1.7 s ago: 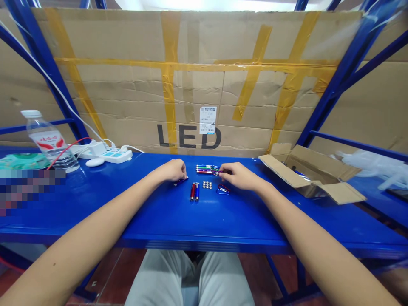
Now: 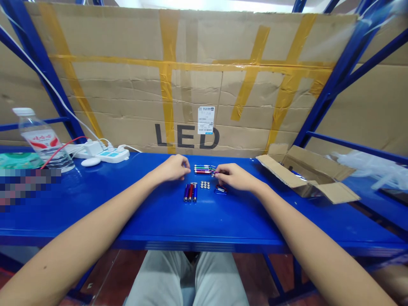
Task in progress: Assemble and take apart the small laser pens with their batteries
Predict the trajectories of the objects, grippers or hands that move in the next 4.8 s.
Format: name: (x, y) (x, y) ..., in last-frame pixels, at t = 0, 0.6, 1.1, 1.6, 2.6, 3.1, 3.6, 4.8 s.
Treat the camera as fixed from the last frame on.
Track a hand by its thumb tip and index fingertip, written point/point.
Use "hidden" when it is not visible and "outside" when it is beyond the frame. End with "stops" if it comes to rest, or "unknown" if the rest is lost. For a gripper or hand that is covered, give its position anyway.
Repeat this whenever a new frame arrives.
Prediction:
blue pen cap with carabiner: (215, 174) (209, 171) (209, 170) (211, 169) (222, 186) stops
left hand: (192, 173)/(191, 172) (206, 169)/(206, 170) (209, 172)/(208, 171) (209, 174)/(212, 172) (189, 170)/(190, 171) (185, 172)/(188, 176) (187, 175)/(188, 175) (186, 179)/(188, 183)
right hand: (215, 176)/(218, 180) (208, 177)/(205, 174) (210, 173)/(204, 172) (210, 172)/(206, 170) (224, 181)/(224, 182) (225, 183)/(224, 184) (224, 180)/(221, 181) (222, 178)/(221, 181)

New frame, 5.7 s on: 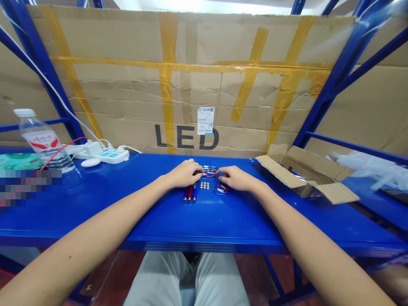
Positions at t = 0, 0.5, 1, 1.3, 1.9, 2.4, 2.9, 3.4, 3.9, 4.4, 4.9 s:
red laser pen barrel: (205, 174) (203, 174) (203, 175) (206, 168) (207, 171) (205, 169) (201, 169) (200, 174) (196, 170) hidden hidden
left hand: (202, 174)/(204, 175) (198, 173)/(199, 174) (198, 174)/(198, 174) (205, 170)/(211, 169) (210, 172)/(208, 174) (211, 169)/(207, 173) (204, 173)/(204, 175) (201, 177)/(203, 178) (200, 172)/(202, 174) (199, 176)/(207, 178) (200, 178)/(207, 182)
right hand: (221, 178)/(214, 177) (220, 177)/(213, 177) (219, 177)/(214, 178) (214, 173)/(210, 168) (212, 174)/(210, 176) (210, 171)/(210, 175) (215, 175)/(214, 177) (216, 177)/(213, 178) (212, 173)/(212, 178) stops

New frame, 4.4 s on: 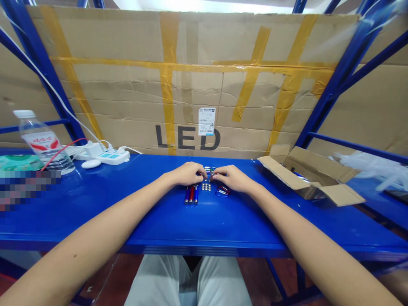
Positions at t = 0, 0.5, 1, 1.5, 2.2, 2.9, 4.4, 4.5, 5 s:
red laser pen barrel: hidden hidden hidden hidden (176, 189) (183, 197) stops
red pen cap with carabiner: (215, 174) (214, 174) (219, 170) (222, 171) (222, 171) (222, 172) (215, 173) (214, 173) (226, 181)
left hand: (200, 177)/(208, 180) (201, 180)/(208, 183) (197, 170)/(199, 170) (180, 181)/(179, 181) (182, 184)/(180, 182) (187, 192)/(185, 188) (211, 172)/(211, 173) (211, 171)/(211, 172) (185, 169)/(188, 170)
right hand: (213, 176)/(211, 181) (213, 175)/(211, 182) (218, 169)/(220, 178) (221, 170)/(227, 180) (221, 173)/(227, 181) (221, 174)/(227, 182) (213, 173)/(214, 175) (212, 174)/(213, 173) (230, 179)/(232, 181)

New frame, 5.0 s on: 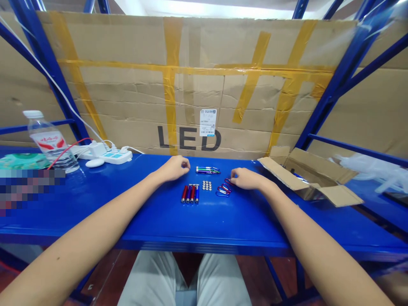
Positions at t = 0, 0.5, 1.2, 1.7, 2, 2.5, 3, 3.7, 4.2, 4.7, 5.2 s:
left hand: (187, 169)/(189, 170) (183, 177)/(184, 178) (183, 181)/(183, 184) (185, 183)/(186, 186) (187, 177)/(187, 180) (207, 176)/(209, 176) (203, 176)/(204, 174) (212, 170)/(214, 169) (212, 171)/(214, 172) (207, 173)/(209, 175) (201, 175)/(205, 177)
right hand: (231, 180)/(233, 182) (232, 181)/(227, 183) (232, 182)/(230, 184) (231, 181)/(228, 183) (231, 178)/(228, 181) (225, 177)/(214, 174) (223, 176)/(215, 175) (213, 173)/(211, 174) (214, 173)/(218, 173) (215, 173)/(217, 177) (217, 173)/(219, 178)

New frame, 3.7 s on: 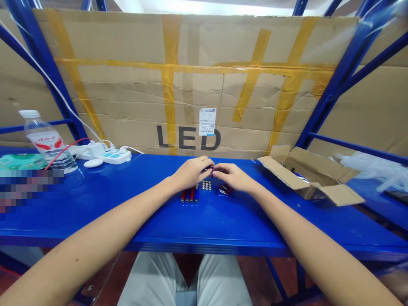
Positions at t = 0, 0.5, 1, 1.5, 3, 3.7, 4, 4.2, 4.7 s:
blue pen cap with carabiner: (215, 171) (217, 172) (216, 173) (217, 174) (229, 170) (227, 175) stops
left hand: (211, 169)/(213, 168) (212, 171)/(214, 172) (206, 172)/(208, 174) (200, 175)/(204, 177) (198, 173)/(205, 172) (198, 174)/(203, 175) stops
right hand: (213, 172)/(210, 173) (213, 173)/(217, 173) (214, 173)/(216, 176) (216, 172)/(218, 177) (227, 171)/(229, 173) (226, 173)/(228, 175) stops

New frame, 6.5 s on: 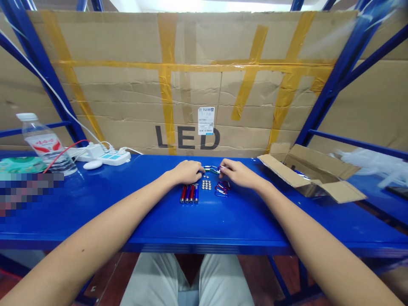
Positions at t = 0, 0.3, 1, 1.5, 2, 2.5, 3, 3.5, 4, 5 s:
blue laser pen barrel: hidden hidden hidden hidden hidden (171, 184) (171, 187) (174, 189) (177, 194) (180, 194)
blue pen cap with carabiner: (221, 171) (218, 172) (215, 173) (216, 172) (231, 174) (229, 181) (229, 180) (229, 181) stops
left hand: (201, 173)/(205, 174) (198, 173)/(202, 175) (202, 177)/(208, 179) (202, 177)/(209, 179) (183, 170)/(187, 168) (180, 179)/(181, 179) (179, 182)/(179, 182) (181, 184)/(178, 182) (180, 188)/(180, 186) (183, 170)/(181, 172)
right hand: (221, 168)/(222, 172) (219, 168)/(219, 172) (215, 171)/(215, 175) (215, 170)/(215, 174) (232, 171)/(233, 175) (232, 175)/(230, 176) (232, 175)/(231, 177) (232, 176)/(231, 177) (232, 176)/(231, 178) (239, 176)/(226, 179)

